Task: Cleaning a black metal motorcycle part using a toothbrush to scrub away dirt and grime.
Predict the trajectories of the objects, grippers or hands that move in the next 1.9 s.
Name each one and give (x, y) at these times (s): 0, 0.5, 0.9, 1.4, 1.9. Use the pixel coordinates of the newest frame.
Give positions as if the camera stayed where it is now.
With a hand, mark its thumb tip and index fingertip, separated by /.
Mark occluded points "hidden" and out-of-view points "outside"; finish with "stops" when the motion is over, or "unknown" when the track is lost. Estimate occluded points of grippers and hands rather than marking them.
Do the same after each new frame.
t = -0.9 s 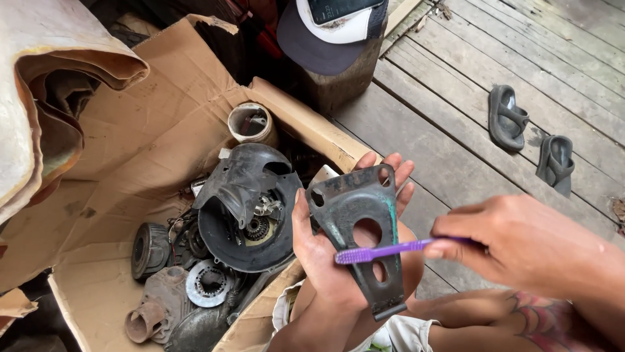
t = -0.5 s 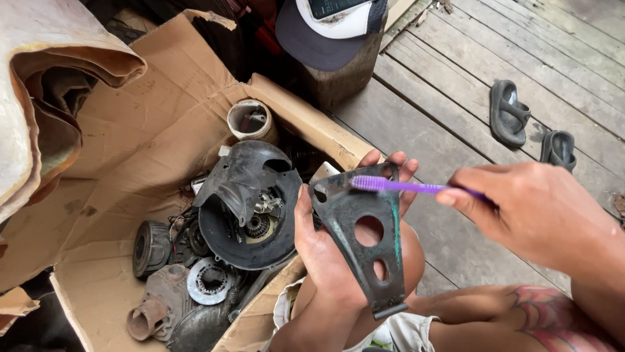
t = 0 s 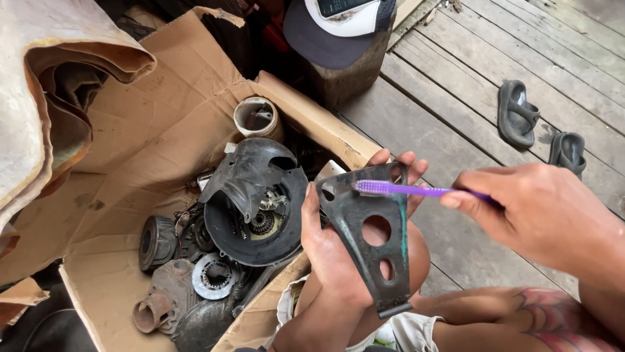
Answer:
black triangular metal bracket: (374, 229) (388, 238) (381, 233) (377, 231) (366, 230)
purple toothbrush: (427, 192) (430, 200) (467, 183) (465, 181) (474, 192)
left hand: (313, 184)/(385, 158) (334, 190)/(422, 165) (324, 181)/(413, 159) (318, 170)/(410, 161) (299, 188)/(382, 155)
right hand: (451, 205)/(482, 210) (456, 208)/(477, 210) (479, 191)/(493, 193) (478, 194)/(494, 202) (491, 203)/(518, 223)

